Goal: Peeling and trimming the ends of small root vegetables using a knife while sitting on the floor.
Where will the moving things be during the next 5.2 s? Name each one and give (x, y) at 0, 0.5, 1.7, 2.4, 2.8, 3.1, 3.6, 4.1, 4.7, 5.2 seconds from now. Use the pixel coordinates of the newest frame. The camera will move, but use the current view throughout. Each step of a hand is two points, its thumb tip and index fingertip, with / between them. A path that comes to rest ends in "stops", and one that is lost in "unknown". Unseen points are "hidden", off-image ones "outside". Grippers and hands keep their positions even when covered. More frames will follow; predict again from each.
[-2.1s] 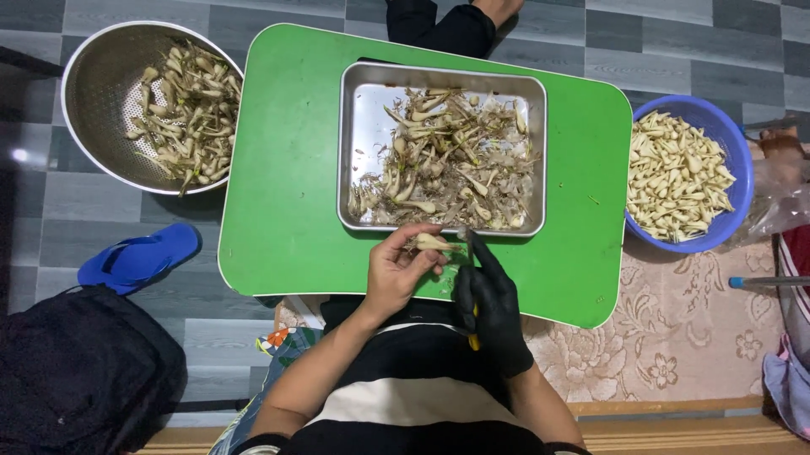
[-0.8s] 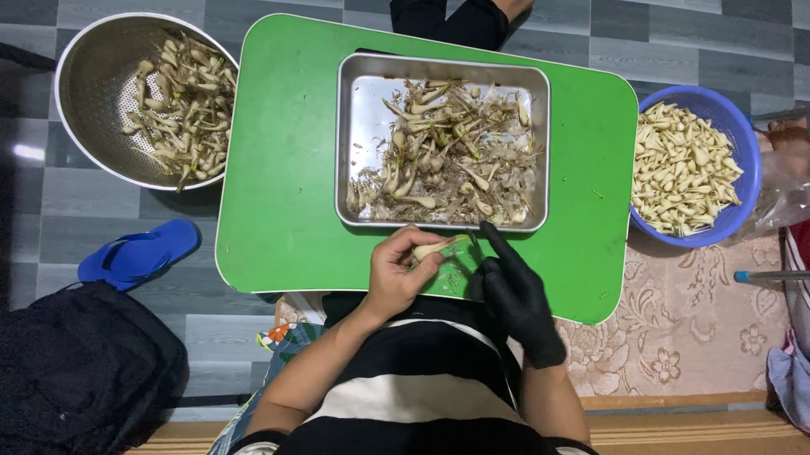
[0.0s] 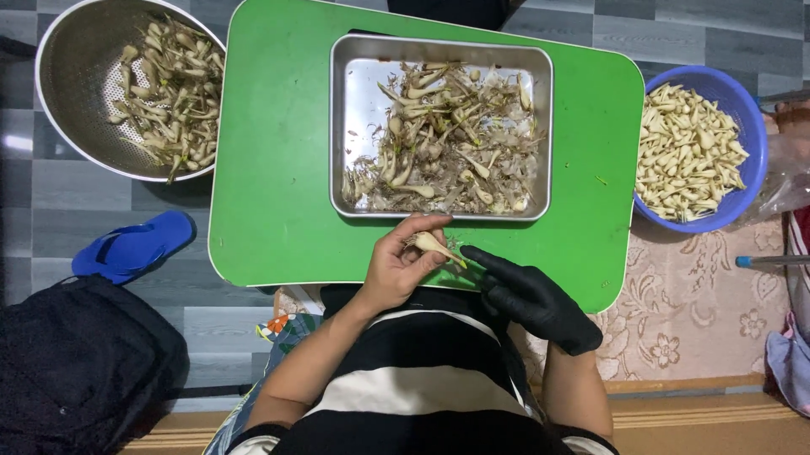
small knife with yellow handle: (481, 272) (479, 277) (482, 276) (480, 280) (483, 280) (482, 284) (517, 243) (472, 270) (472, 263) (479, 275)
left hand: (447, 253)/(450, 218) (444, 258)/(431, 219) (445, 256)/(438, 225) (439, 255)/(439, 232) (433, 255)/(432, 212) (439, 258)/(435, 222) (443, 262)/(439, 226) (448, 262)/(446, 229) (458, 284)/(450, 219) (445, 252)/(446, 222)
right hand: (497, 290)/(471, 255) (492, 288)/(465, 257) (495, 277)/(469, 251) (490, 286)/(463, 259) (490, 281)/(465, 252) (488, 281)/(463, 251) (521, 245)/(507, 210) (480, 287)/(466, 239) (484, 280)/(465, 248) (481, 269)/(464, 232)

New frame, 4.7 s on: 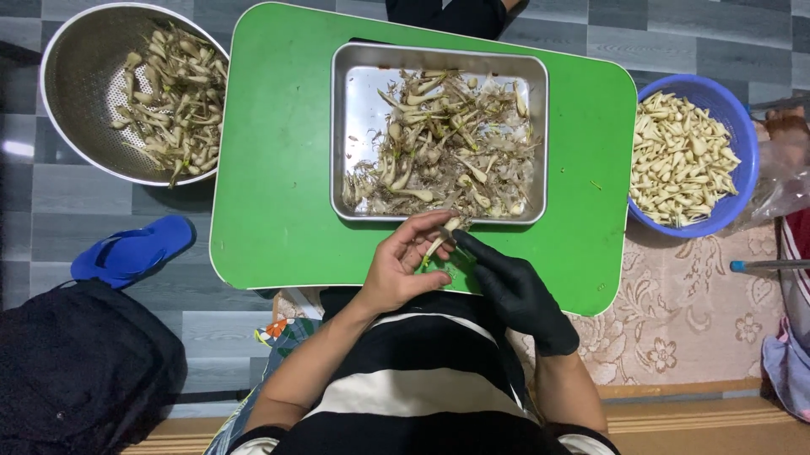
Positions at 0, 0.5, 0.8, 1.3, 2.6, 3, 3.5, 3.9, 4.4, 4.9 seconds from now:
small pale shallot bulb with green tip: (442, 236) (434, 237) (429, 235) (428, 236) (427, 241) (423, 240) (431, 243) stops
small knife with yellow handle: (471, 260) (478, 272) (462, 263) (454, 264) (449, 262) (447, 258) (483, 256) (449, 264) (449, 256) (478, 264)
left hand: (457, 280)/(449, 216) (444, 249)/(445, 219) (435, 241)/(438, 220) (439, 246)/(439, 225) (437, 248)/(426, 238) (440, 246)/(429, 239) (439, 244)/(434, 237) (436, 247)/(428, 239) (442, 244)/(435, 243) (439, 242)/(435, 235)
right hand: (483, 277)/(464, 245) (481, 266)/(463, 229) (468, 274)/(454, 233) (463, 278)/(444, 242) (459, 279)/(446, 238) (462, 275)/(447, 242) (479, 260)/(477, 224) (458, 282)/(450, 235) (462, 279)/(450, 247) (478, 263)/(478, 220)

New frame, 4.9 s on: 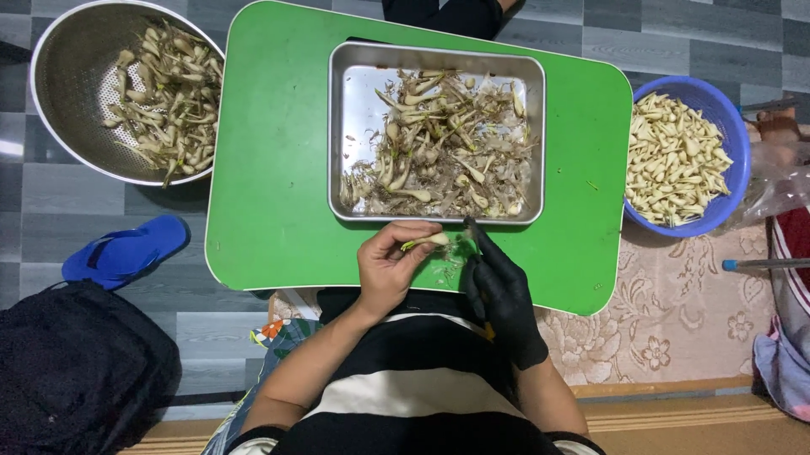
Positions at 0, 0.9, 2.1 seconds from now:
small knife with yellow handle: (477, 265) (450, 266) (476, 279)
right hand: (477, 264)/(476, 222) (459, 281)/(443, 242) (481, 263)/(473, 223)

